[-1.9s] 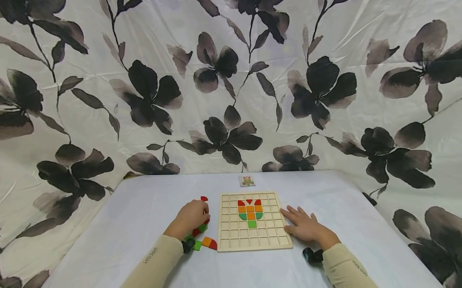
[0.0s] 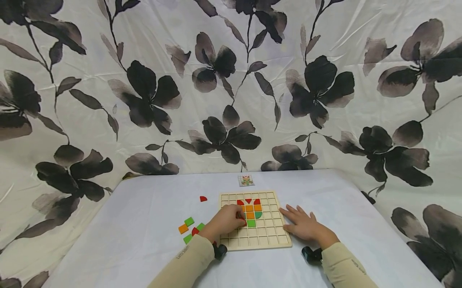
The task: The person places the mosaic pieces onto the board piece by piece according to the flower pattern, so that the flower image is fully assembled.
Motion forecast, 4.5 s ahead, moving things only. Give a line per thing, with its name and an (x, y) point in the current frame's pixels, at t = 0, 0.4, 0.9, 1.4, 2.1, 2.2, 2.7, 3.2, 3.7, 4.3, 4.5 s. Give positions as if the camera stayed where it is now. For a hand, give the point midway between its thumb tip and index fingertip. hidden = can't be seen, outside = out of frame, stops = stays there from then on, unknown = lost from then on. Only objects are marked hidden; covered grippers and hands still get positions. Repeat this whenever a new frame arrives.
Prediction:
left hand: (238, 220) (237, 222) (237, 221) (237, 223) (237, 225) (237, 226) (235, 222) (233, 219) (208, 211) (200, 199) (198, 200)

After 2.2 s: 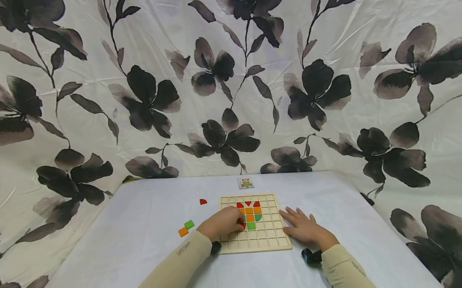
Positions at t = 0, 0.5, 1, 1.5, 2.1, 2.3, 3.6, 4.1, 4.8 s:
red quarter-circle tile: (203, 202) (203, 202) (203, 202) (203, 201) (204, 201) (203, 201) (261, 225) stops
left hand: (237, 228) (235, 224) (233, 222) (208, 214) (200, 202) (197, 202) (255, 224) (223, 215) (201, 228)

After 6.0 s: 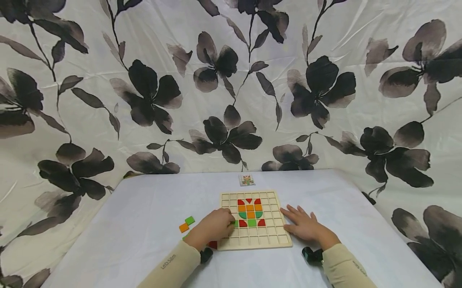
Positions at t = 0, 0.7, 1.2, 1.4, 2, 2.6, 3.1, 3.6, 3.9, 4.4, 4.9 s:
green square tile: (190, 220) (191, 218) (232, 211) (248, 213) (270, 219) stops
green square tile: (196, 244) (196, 244) (196, 244) (196, 244) (196, 244) (196, 244) (196, 244) (196, 245) (196, 246) (222, 231) (254, 226)
left hand: (226, 223) (184, 220) (226, 213) (243, 214) (262, 219) (255, 218) (207, 236) (200, 241) (193, 245) (219, 232) (250, 228)

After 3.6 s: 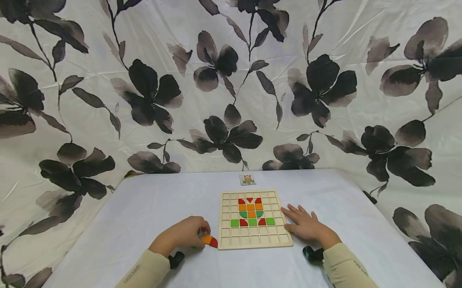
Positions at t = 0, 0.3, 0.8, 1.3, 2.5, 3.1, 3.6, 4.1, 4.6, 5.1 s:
green square tile: (197, 245) (197, 245) (223, 230) (255, 226) (254, 230) stops
orange square tile: (207, 239) (207, 239) hidden hidden hidden (208, 239) (230, 227) (245, 230) stops
left hand: (201, 240) (194, 244) (219, 232) (251, 227) (244, 232) (202, 239) (226, 228) (241, 230) (229, 230) (180, 225)

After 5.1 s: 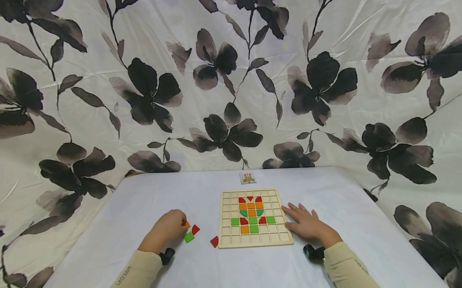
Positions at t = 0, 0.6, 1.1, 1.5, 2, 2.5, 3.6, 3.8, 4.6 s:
orange square tile: (186, 224) (237, 218) (264, 227) stops
red quarter-circle tile: (196, 229) (196, 229) (196, 229) (196, 229) (195, 229) (195, 229) (197, 228) (195, 226) (237, 229)
left hand: (180, 224) (233, 220) (258, 225) (256, 232) (225, 224) (188, 228) (192, 228) (191, 229) (232, 231)

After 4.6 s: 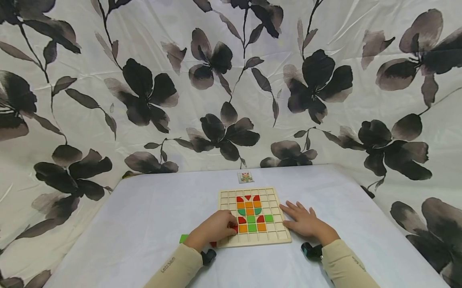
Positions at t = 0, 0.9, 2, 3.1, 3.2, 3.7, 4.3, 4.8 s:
red quarter-circle tile: (214, 244) (214, 244) (212, 244) (270, 226) stops
left hand: (231, 230) (222, 226) (206, 243) (263, 224) (264, 223) (262, 224) (232, 218) (186, 233)

